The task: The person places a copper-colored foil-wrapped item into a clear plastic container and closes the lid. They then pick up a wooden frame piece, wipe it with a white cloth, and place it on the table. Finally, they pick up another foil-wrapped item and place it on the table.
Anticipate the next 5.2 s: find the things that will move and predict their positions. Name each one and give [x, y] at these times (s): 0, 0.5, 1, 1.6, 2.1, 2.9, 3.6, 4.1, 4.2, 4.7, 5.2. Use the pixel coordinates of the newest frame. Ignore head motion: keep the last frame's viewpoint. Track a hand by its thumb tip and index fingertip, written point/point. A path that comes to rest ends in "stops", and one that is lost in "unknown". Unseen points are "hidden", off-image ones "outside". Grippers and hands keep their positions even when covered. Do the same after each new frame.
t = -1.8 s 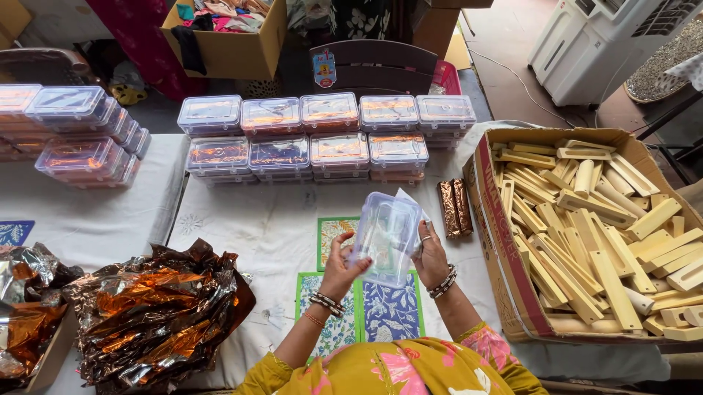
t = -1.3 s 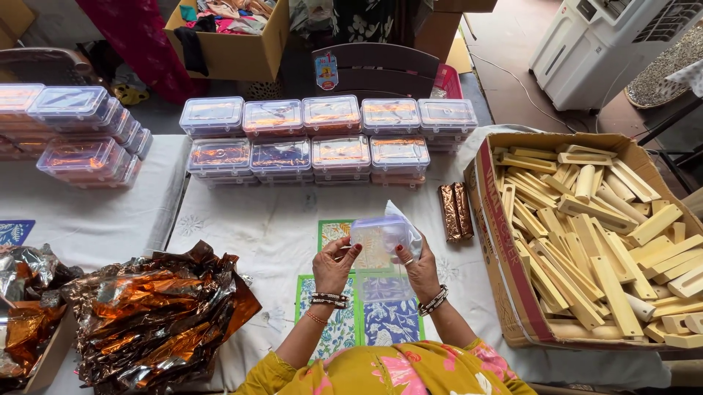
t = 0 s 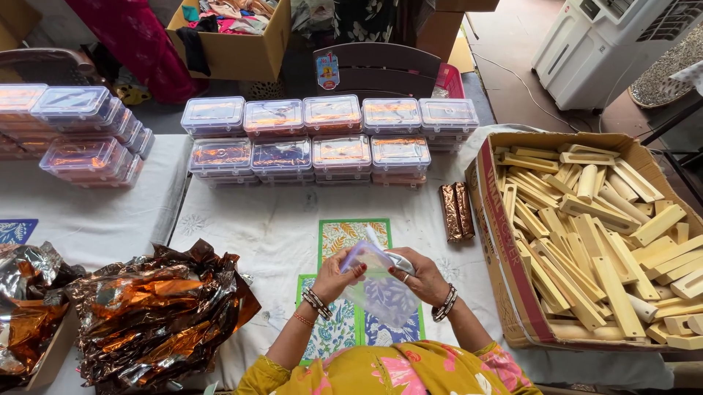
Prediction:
clear plastic container with hinged lid: [377, 281] [367, 238] [366, 240] [379, 244] [357, 235] [365, 248] [372, 243] [373, 242] [372, 243] [365, 242] [377, 245]
white wiping cloth: [388, 255] [391, 227] [394, 208] [404, 225] [451, 263] stops
left hand: [366, 269]/[362, 253] [347, 236]/[338, 228] [348, 244]/[334, 232] [345, 252]/[338, 241] [317, 245]/[313, 240] [329, 255]/[319, 234] [334, 263]/[328, 240] [335, 266]/[331, 245] [336, 266]/[332, 247] [350, 260]/[326, 238] [349, 279]/[339, 236]
right hand: [391, 271]/[386, 255] [385, 262]/[393, 230] [384, 238]/[391, 212] [406, 253]/[407, 234] [435, 285]/[443, 266] [387, 276]/[388, 260] [398, 272]/[394, 261] [399, 265]/[396, 259] [400, 262]/[397, 257] [394, 269]/[395, 264] [435, 243]/[421, 244]

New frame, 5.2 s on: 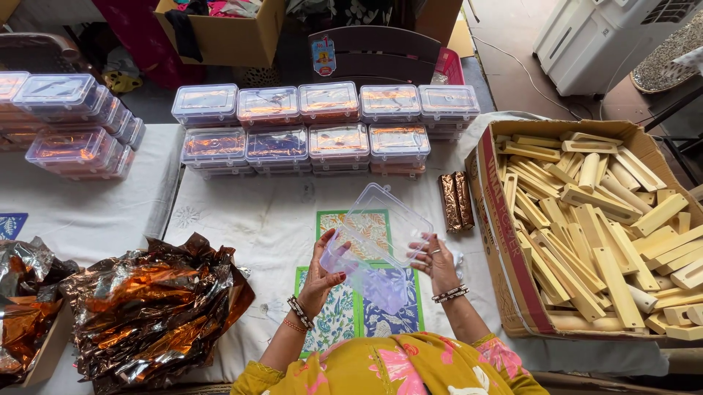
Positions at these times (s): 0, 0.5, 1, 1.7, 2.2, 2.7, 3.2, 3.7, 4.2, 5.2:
clear plastic container with hinged lid: [371, 252] [367, 249] [353, 231] [346, 224] stops
copper foil-wrapped bar: [449, 203] [449, 203] [449, 203] [451, 197] [446, 201] [442, 204] [431, 204] [390, 239] [381, 246] [376, 237]
left hand: [345, 276]/[335, 231] [337, 261]/[335, 247] [324, 257]/[316, 245] [311, 274]/[305, 264] [313, 276]/[306, 265] [313, 277]/[306, 266] [309, 254]/[299, 244] [349, 239]/[344, 203] [352, 237]/[351, 227] [351, 247]/[348, 229]
right hand: [433, 237]/[419, 237] [406, 248]/[399, 249] [426, 243]/[422, 243] [448, 227]/[460, 216] [446, 228]/[457, 219] [445, 228]/[457, 220] [453, 224]/[448, 227] [436, 250]/[412, 239] [427, 241]/[408, 242] [414, 240]/[409, 231]

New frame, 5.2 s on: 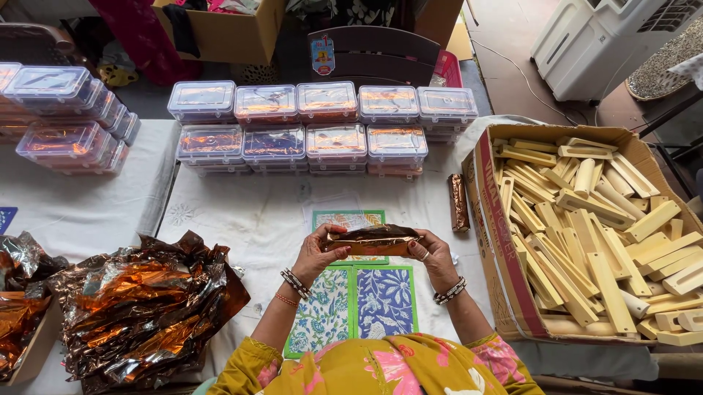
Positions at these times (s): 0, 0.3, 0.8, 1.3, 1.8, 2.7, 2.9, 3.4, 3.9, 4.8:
clear plastic container with hinged lid: [338, 219] [338, 219] [338, 219] [340, 236] [350, 243] stops
copper foil-wrapped bar: [373, 240] [368, 248] [368, 248] [412, 232] [365, 254] [354, 263] [353, 265] [350, 267] [356, 268] [356, 268]
left hand: [348, 249]/[345, 231] [345, 252]/[341, 243] [338, 242]/[334, 241] [325, 244]/[317, 241] [340, 276]/[326, 247] [339, 277]/[332, 260] [339, 276]/[332, 260] [335, 274]/[330, 255] [311, 261]/[308, 253] [314, 266]/[310, 257]
right hand: [412, 244]/[406, 234] [408, 247]/[402, 239] [404, 258]/[401, 237] [442, 239]/[442, 227] [392, 246]/[390, 242] [376, 251]/[379, 247] [375, 252]/[378, 250] [373, 258]/[378, 250] [424, 234]/[430, 228] [453, 221]/[465, 211]

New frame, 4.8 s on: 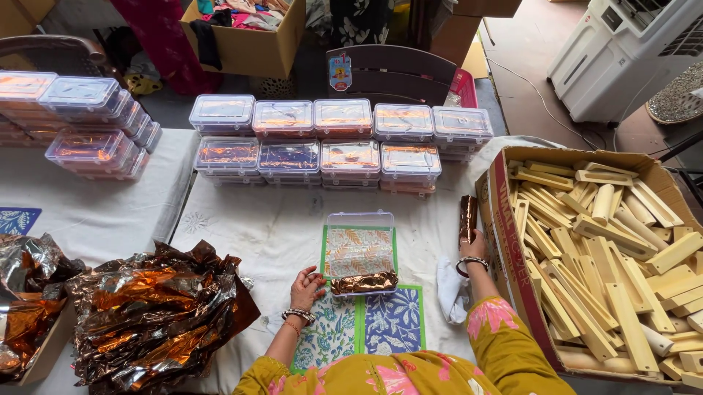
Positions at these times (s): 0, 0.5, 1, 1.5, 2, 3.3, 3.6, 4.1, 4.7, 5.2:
copper foil-wrapped bar: [468, 219] [429, 233] [387, 268] [376, 267] [374, 262] [366, 258] [362, 261] [362, 267] stops
left hand: [319, 276]/[316, 266] [325, 252]/[321, 241] [359, 264]/[362, 232] [353, 258]/[348, 230] [346, 260]/[341, 245] [336, 286]/[325, 268] stops
right hand: [463, 236]/[475, 228] [452, 254]/[440, 245] [424, 280]/[399, 272] [417, 264]/[401, 261] [408, 279]/[401, 257] [392, 254]/[392, 247] [391, 254]/[392, 249] [386, 259]/[386, 253] [382, 256]/[386, 252] [383, 261]/[391, 250]

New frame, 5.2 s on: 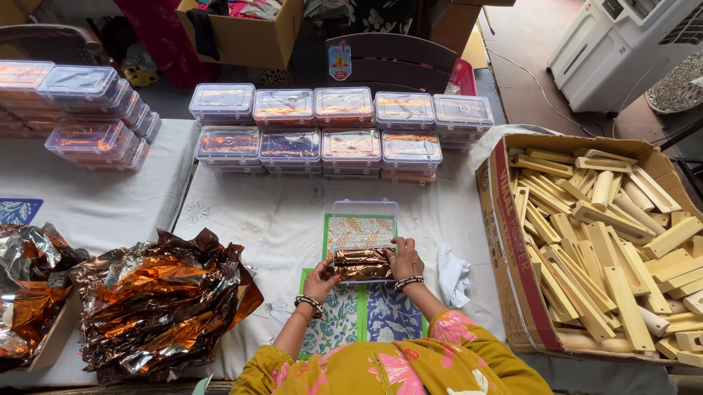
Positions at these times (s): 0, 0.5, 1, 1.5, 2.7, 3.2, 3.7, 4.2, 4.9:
clear plastic container with hinged lid: [365, 247] [365, 254] [365, 261] [365, 263] [360, 262] [359, 260] [361, 258] [275, 179] [220, 144]
white wiping cloth: [454, 275] [454, 275] [454, 275] [454, 275] [357, 293] [332, 283] [329, 279] [329, 259] [338, 240]
copper foil-wrapped bar: [364, 272] [364, 272] [365, 270] [365, 271] [361, 271] [360, 269] [362, 267] [277, 187] [220, 150]
copper foil-wrapped bar: [362, 258] [365, 256] [365, 255] [365, 256] [360, 255] [360, 254] [361, 251] [274, 173] [221, 136]
left hand: [341, 277]/[333, 258] [325, 256]/[332, 258] [339, 267]/[332, 259] [339, 274]/[331, 257] [337, 275]/[331, 259] [338, 275]/[329, 253] [343, 267]/[332, 251] [251, 192]/[246, 186] [208, 153]/[185, 158]
right hand: [387, 251]/[395, 240] [414, 211]/[396, 210] [388, 264]/[389, 240] [403, 269]/[408, 255] [387, 267]/[390, 264] [389, 268]/[388, 264] [398, 263]/[393, 265] stops

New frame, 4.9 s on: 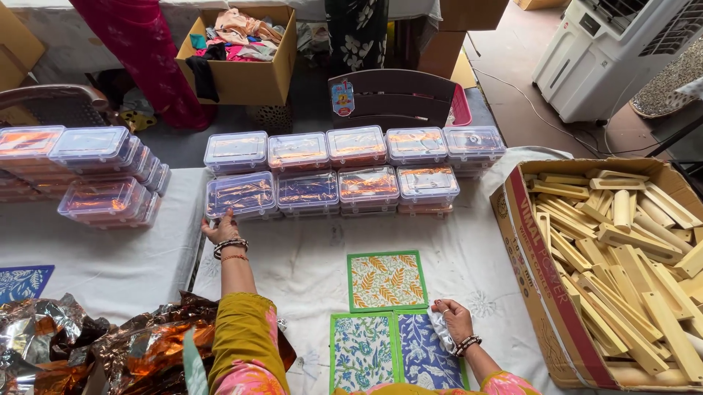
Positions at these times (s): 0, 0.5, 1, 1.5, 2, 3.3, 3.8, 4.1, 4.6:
white wiping cloth: [442, 329] [441, 327] [442, 324] [444, 323] [445, 319] [459, 355] [489, 353] [494, 354] [505, 363]
left hand: [229, 205]/[204, 212] [237, 203]/[236, 213] [249, 200]/[241, 202] [302, 193]/[309, 196] [338, 226]/[339, 224] [404, 334]/[400, 315] [412, 334]/[392, 312] [412, 343]/[395, 322] [412, 343]/[396, 325]
right hand: [438, 301]/[433, 301] [441, 300]/[435, 301] [442, 298]/[436, 299] [442, 297]/[437, 297] [441, 296]/[437, 297] [453, 315]/[449, 304] [609, 295]/[619, 279] [609, 289]/[621, 270] [618, 278]/[630, 266]

